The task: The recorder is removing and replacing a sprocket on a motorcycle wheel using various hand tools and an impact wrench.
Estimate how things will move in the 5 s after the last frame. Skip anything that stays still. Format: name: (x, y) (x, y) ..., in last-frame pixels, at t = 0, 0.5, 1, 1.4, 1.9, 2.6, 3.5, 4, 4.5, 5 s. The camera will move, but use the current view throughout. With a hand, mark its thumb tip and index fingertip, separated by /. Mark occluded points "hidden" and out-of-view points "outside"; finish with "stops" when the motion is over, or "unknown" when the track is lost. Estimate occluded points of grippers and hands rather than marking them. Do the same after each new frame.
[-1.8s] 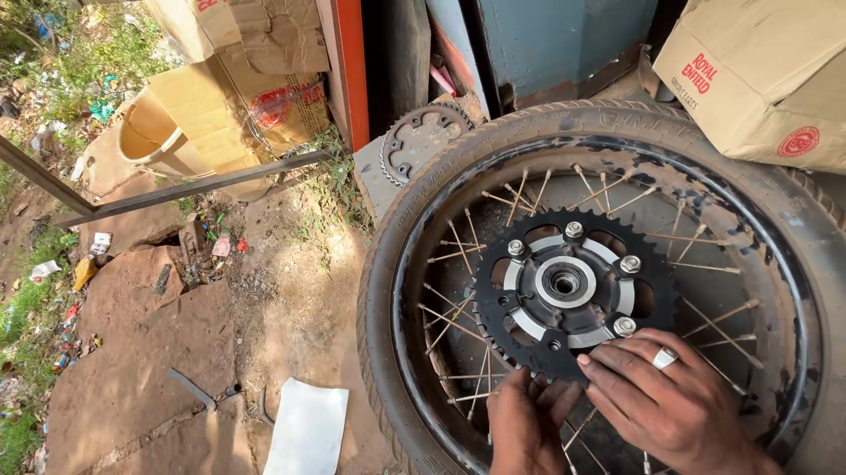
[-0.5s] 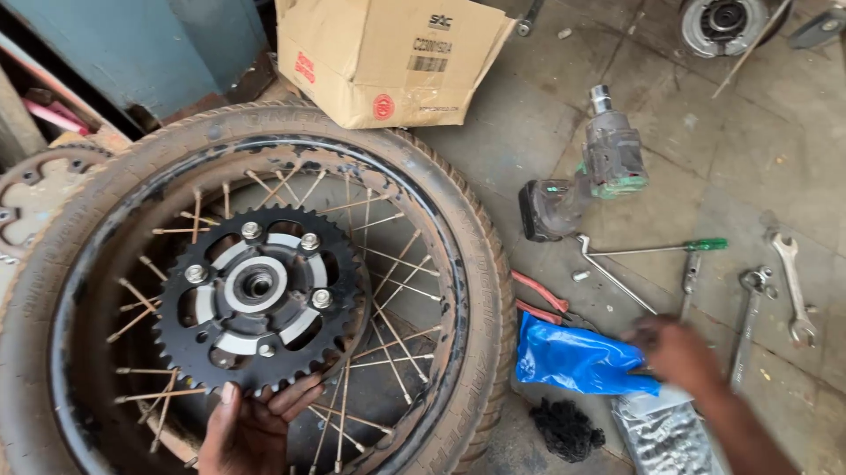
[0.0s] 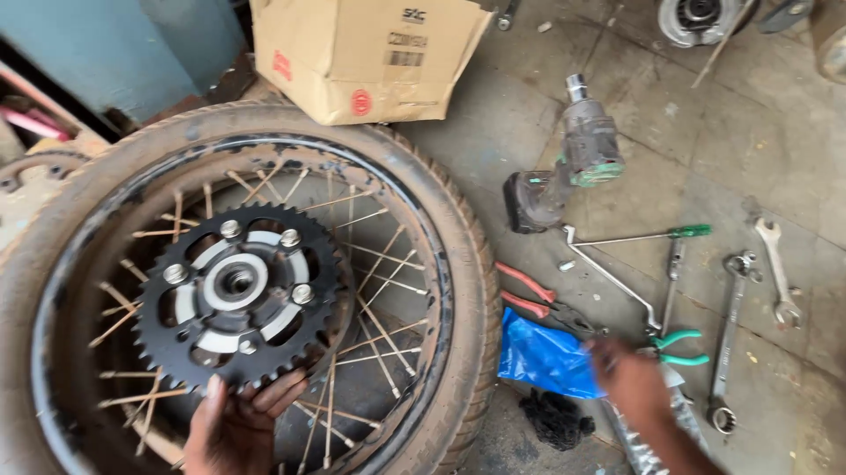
blue plastic bag: (549, 356) (521, 370) stops
silver bolt: (566, 265) (566, 265) (566, 265) (566, 265) (566, 265) (566, 265) (566, 265) (566, 265) (560, 258) (450, 380)
silver flange nut: hidden (500, 312) (237, 355) (230, 345) (232, 347) (213, 358) (185, 377) (211, 362) stops
left hand: (211, 381)/(241, 372) (181, 395)/(244, 355) (208, 375)/(256, 360) (200, 371)/(261, 350) (198, 369)/(260, 362) (191, 368)/(263, 358) (217, 371)/(244, 367) (232, 360)/(262, 361) (285, 405)/(300, 439) (455, 395)/(468, 364)
right hand: (583, 365)/(589, 355) (510, 328)/(502, 305) (241, 363)/(213, 358) (214, 382)/(226, 324) (262, 405)/(255, 314) (254, 428)/(265, 325) (219, 375)/(253, 334) (614, 326)/(633, 319) (565, 266)/(563, 258) (498, 376)/(486, 366)

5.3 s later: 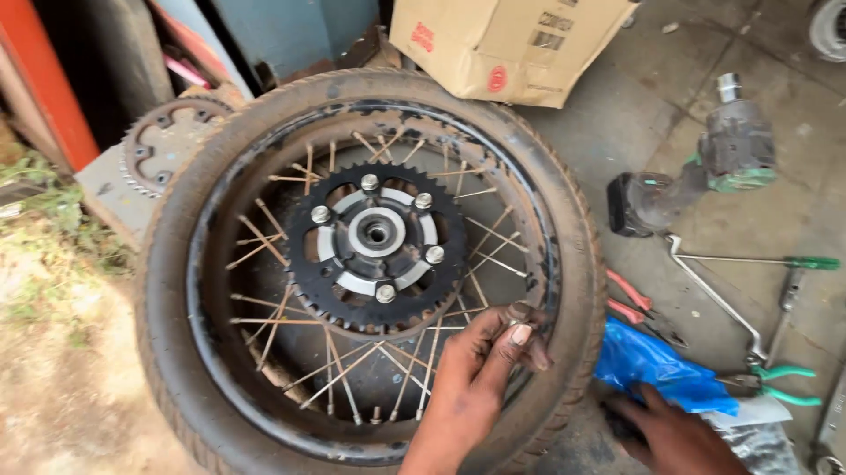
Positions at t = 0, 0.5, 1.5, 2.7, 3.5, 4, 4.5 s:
black rag: (624, 420) (579, 384) (637, 362) (619, 413) (610, 279) (583, 353) (616, 369)
silver bolt: (521, 319) (564, 397) (684, 450) hidden (611, 396) (595, 394) (589, 389)
left hand: (524, 330)/(542, 326) (571, 401)/(565, 414) (619, 447)/(634, 427) (568, 407)/(580, 436) (608, 414)/(597, 433) (584, 399)/(567, 398) (575, 400)/(565, 420)
right hand: (623, 431)/(615, 399) (608, 389)/(586, 350) (603, 326)/(604, 329) (622, 390)/(593, 357) (600, 267)/(602, 273) (547, 323)/(567, 327) (586, 367)/(591, 363)

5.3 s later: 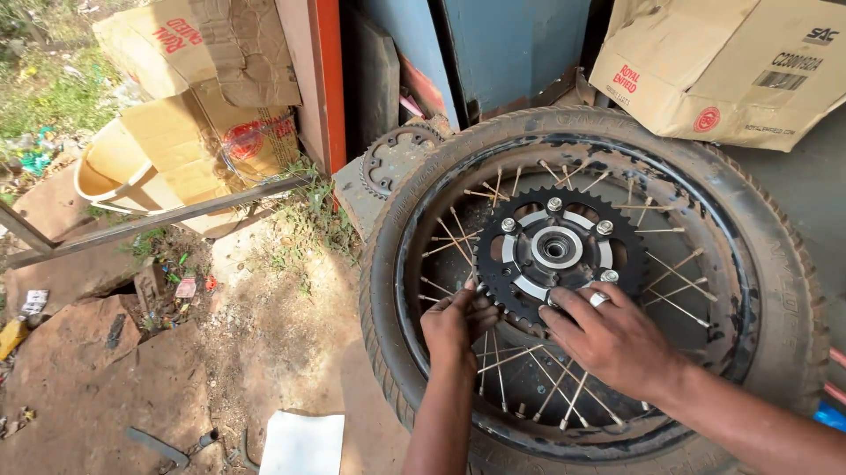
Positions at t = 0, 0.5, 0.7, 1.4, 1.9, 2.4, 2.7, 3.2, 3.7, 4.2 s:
blue plastic bag: (830, 414) (830, 414) (830, 414) (830, 414) (830, 414) (830, 414) (830, 414) (830, 414) outside (615, 414)
silver bolt: hidden hidden hidden hidden hidden (500, 277) (472, 271) (477, 278) (477, 280) (477, 272)
left hand: (465, 284)/(472, 291) (481, 296)/(484, 305) (483, 307)/(491, 306) (491, 306)/(501, 305) (489, 312)/(494, 309) (459, 262)/(497, 269) (453, 256)/(469, 260) (459, 265)/(468, 267) stops
right hand: (556, 344)/(551, 311) (559, 331)/(554, 313) (554, 327)/(550, 309) (562, 329)/(556, 312) (565, 336)/(560, 320) (566, 338)/(560, 320) (603, 350)/(607, 319) outside outside outside

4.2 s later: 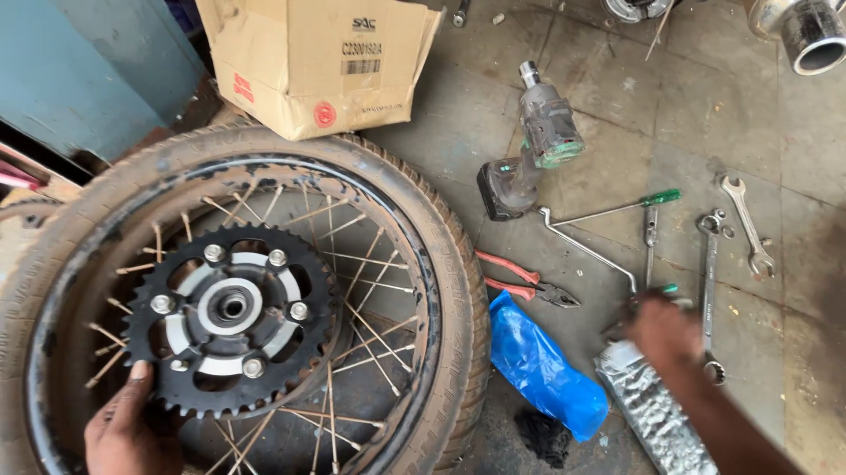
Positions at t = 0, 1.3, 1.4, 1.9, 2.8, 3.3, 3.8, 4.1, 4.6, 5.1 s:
silver bolt: (178, 365) (197, 344) (203, 342) hidden hidden hidden hidden hidden hidden hidden
silver flange nut: hidden hidden (397, 276) (185, 342) (175, 351) (170, 358) (181, 349) (183, 355) hidden hidden
left hand: (142, 370)/(162, 357) (158, 350)/(192, 352) (163, 349)/(197, 350) (166, 347)/(202, 345) (160, 348)/(198, 340) (160, 349)/(197, 342) (162, 345)/(195, 350) (158, 351)/(192, 353) (253, 334)/(260, 334) (183, 352)/(209, 355)
right hand: (615, 325)/(636, 315) (489, 284)/(473, 268) (397, 310)/(379, 288) (188, 361)/(169, 348) (189, 408)/(182, 332) (185, 427)/(192, 334) (193, 414)/(203, 327) (194, 414)/(199, 335) (208, 385)/(219, 347) (178, 371)/(185, 343)

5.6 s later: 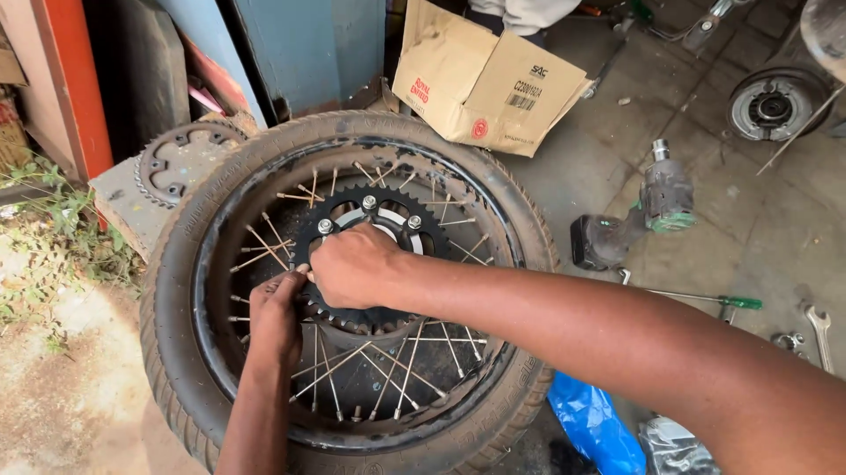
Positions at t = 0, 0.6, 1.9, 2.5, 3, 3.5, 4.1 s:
offset ring spanner: (624, 276) (624, 276) (526, 289) (283, 344) (309, 341) (320, 335) (318, 338)
left hand: (301, 271)/(315, 274) (292, 266)/(305, 286) (490, 269)/(492, 283) (287, 286)/(299, 279) (314, 287)/(329, 288) (323, 292)/(335, 297) (327, 294)/(338, 306)
right hand: (322, 280)/(340, 273) (674, 297)/(698, 303) (588, 374)/(581, 364) (613, 372)/(595, 367) (476, 443)/(448, 441) (478, 443)/(451, 426) (485, 429)/(463, 398)

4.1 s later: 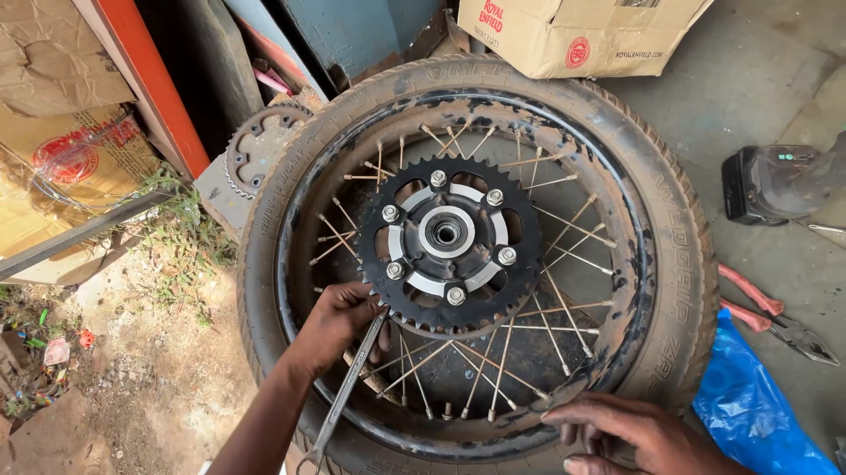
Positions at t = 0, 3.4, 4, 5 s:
offset ring spanner: (349, 380) (367, 350) (379, 345) (393, 321)
cordless impact wrench: (789, 182) (842, 137) outside outside
left hand: (384, 300)/(397, 312) (405, 296)/(415, 296) (398, 289)/(412, 282) (399, 285)/(411, 283)
right hand: (576, 465)/(549, 420) (823, 155)/(820, 146) (483, 297)/(458, 279) outside

